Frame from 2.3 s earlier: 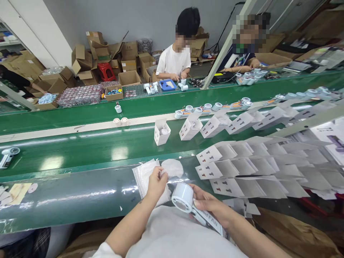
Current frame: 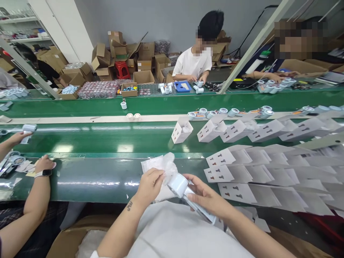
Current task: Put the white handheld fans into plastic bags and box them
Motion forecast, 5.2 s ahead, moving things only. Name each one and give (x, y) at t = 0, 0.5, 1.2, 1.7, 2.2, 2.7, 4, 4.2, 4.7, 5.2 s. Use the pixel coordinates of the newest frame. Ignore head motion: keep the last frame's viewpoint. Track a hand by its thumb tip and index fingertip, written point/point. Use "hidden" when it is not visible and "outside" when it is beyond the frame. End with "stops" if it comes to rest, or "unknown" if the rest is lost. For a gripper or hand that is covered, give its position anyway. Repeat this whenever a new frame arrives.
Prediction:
white handheld fan: (189, 196) (183, 201) (184, 198) (196, 195) (205, 192) (199, 192) (180, 166) (199, 168) (204, 173) (196, 171)
translucent plastic bag: (168, 170) (166, 174) (167, 174) (182, 175) (205, 191) (200, 193) (180, 166) (200, 168) (206, 173) (199, 171)
small white printed box: (226, 157) (226, 157) (226, 157) (226, 157) (226, 157) (229, 155) (181, 166) (186, 168) stops
left hand: (165, 176)/(169, 175) (164, 178)/(171, 179) (158, 186)/(163, 182) (186, 194)/(192, 190) (194, 183)/(194, 178) (191, 188)/(192, 188) (173, 162)/(172, 162) (190, 169)/(194, 165) (201, 182)/(207, 170) (195, 180)/(198, 169)
right hand: (188, 197)/(180, 174) (184, 204)/(171, 182) (182, 194)/(180, 182) (194, 184)/(197, 188) (220, 192)/(217, 193) (248, 165)/(243, 161) (195, 166)/(195, 168) (194, 168)/(194, 168) unknown

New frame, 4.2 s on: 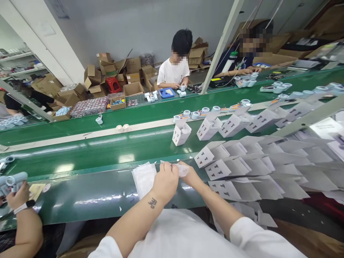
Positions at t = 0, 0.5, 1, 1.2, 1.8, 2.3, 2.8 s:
white handheld fan: (176, 171) (181, 174) (176, 173) (170, 171) (153, 140) (141, 139) hidden
translucent plastic bag: (177, 171) (183, 174) (178, 173) (170, 171) (153, 140) (140, 138) hidden
small white printed box: (173, 172) (172, 172) (170, 172) (169, 171) (150, 140) (137, 138) (140, 137)
left hand: (169, 172)/(172, 168) (179, 184)/(183, 171) (175, 182)/(177, 171) (169, 179)/(168, 169) (141, 186)/(143, 190) (136, 197)/(138, 203) (150, 208)/(158, 190)

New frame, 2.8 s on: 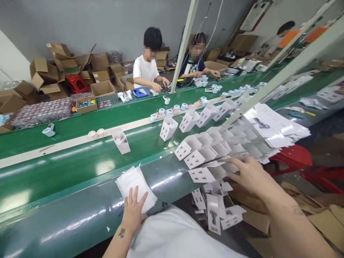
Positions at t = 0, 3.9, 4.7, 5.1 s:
white handheld fan: hidden (93, 212) (201, 100) (164, 200)
left hand: (142, 217)/(147, 194) (100, 220)/(96, 222) (139, 216)/(143, 208) (136, 202)/(140, 203)
right hand: (223, 172)/(222, 162) (153, 169)/(154, 161) (197, 94)/(189, 100) (161, 200)/(157, 195)

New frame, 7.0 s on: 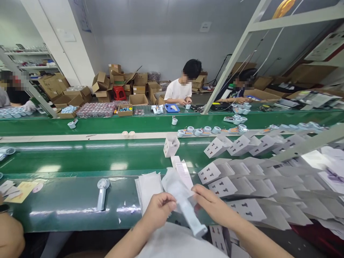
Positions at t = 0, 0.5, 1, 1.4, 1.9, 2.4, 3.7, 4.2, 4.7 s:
white handheld fan: (187, 208) (179, 199) (180, 203) (176, 170) (192, 185) (181, 188) (149, 146) hidden hidden
translucent plastic bag: (177, 189) (180, 196) (182, 201) (177, 168) (194, 184) (181, 189) (149, 146) hidden hidden
small white printed box: (183, 173) (183, 173) (184, 176) (185, 187) (193, 187) (187, 191) (153, 146) stops
white handheld fan: (102, 193) (102, 193) (102, 193) (102, 193) (102, 193) (102, 193) (109, 192) (175, 186) (174, 212)
translucent plastic bag: (149, 191) (149, 191) (149, 191) (149, 191) (149, 191) (149, 191) (149, 191) (154, 197) (156, 186)
left hand: (177, 203)/(177, 203) (181, 208)/(173, 185) (173, 198)/(173, 197) (169, 168)/(167, 167) (190, 194)/(194, 186) (199, 205)/(198, 205) (115, 194)/(116, 199) (149, 219)/(150, 215) (155, 194)/(158, 197)
right hand: (190, 200)/(195, 206) (188, 194)/(194, 199) (183, 156)/(184, 157) (189, 176)/(188, 174) (198, 194)/(195, 191) (194, 200)/(193, 200) (151, 162)/(152, 158) (173, 181)/(173, 183) (171, 207)/(164, 201)

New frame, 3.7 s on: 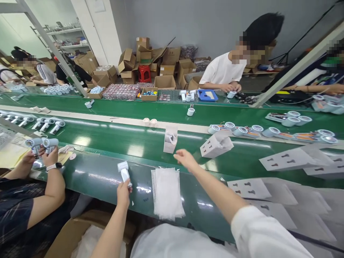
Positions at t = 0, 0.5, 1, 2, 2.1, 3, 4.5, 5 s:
white handheld fan: (125, 175) (197, 191) (192, 221) (207, 225) (207, 223) (206, 231) (172, 191) (198, 174)
translucent plastic bag: (167, 193) (168, 192) (173, 185) (181, 178) (182, 179) (199, 221) (175, 194) (202, 176)
small white printed box: hidden hidden hidden (268, 190) (268, 190) (268, 190) (199, 180) (200, 181)
left hand: (130, 178)/(131, 182) (160, 211)/(162, 207) (171, 193)/(173, 197) (188, 213)/(198, 216) (187, 218)/(198, 221) (194, 209)/(198, 205) (162, 174)/(163, 177) (181, 162)/(179, 164)
right hand: (171, 156)/(173, 152) (196, 186)/(195, 186) (190, 216)/(181, 203) (201, 210)/(197, 203) (201, 210)/(198, 201) (201, 212)/(203, 219) (212, 185)/(211, 175) (204, 190)/(200, 169)

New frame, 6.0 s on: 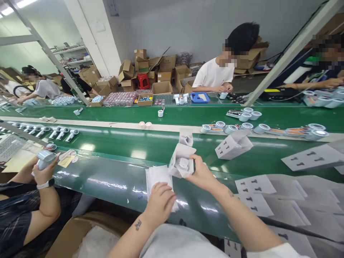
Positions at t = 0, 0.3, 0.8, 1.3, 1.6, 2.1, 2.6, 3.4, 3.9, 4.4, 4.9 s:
white handheld fan: (183, 165) (153, 138) hidden hidden hidden hidden hidden hidden hidden hidden hidden
translucent plastic bag: (183, 165) (153, 138) hidden hidden hidden hidden hidden hidden hidden hidden hidden
small white printed box: (182, 162) (156, 139) (160, 139) stops
white handheld fan: hidden hidden (112, 178) (138, 178) (183, 180) (175, 214) (173, 211) (181, 200) (180, 192) (187, 180) (219, 192)
translucent plastic bag: (160, 183) (160, 183) (160, 183) (160, 183) (161, 187) (163, 183) (149, 184) (181, 199) (179, 191) (184, 178) (218, 192)
small white printed box: hidden hidden hidden hidden hidden hidden hidden (278, 183) (267, 195) (203, 182) (219, 191)
left hand: (174, 197)/(177, 196) (143, 197)/(145, 203) (116, 187)/(113, 188) (144, 183)/(142, 190) (163, 207)/(164, 202) (159, 193)/(162, 196) (165, 200)/(169, 204) (182, 210)/(181, 188) (166, 176)/(164, 183) (177, 171)/(175, 174) (208, 192)/(211, 189)
right hand: (181, 173)/(185, 157) (153, 145)/(156, 133) (153, 148)/(156, 140) (149, 179)/(148, 182) (181, 175)/(182, 176) (174, 209)/(170, 202) (169, 198)/(171, 194) (194, 199)/(190, 202) (264, 186)/(260, 188) (205, 182)/(201, 179) (206, 187)/(209, 186)

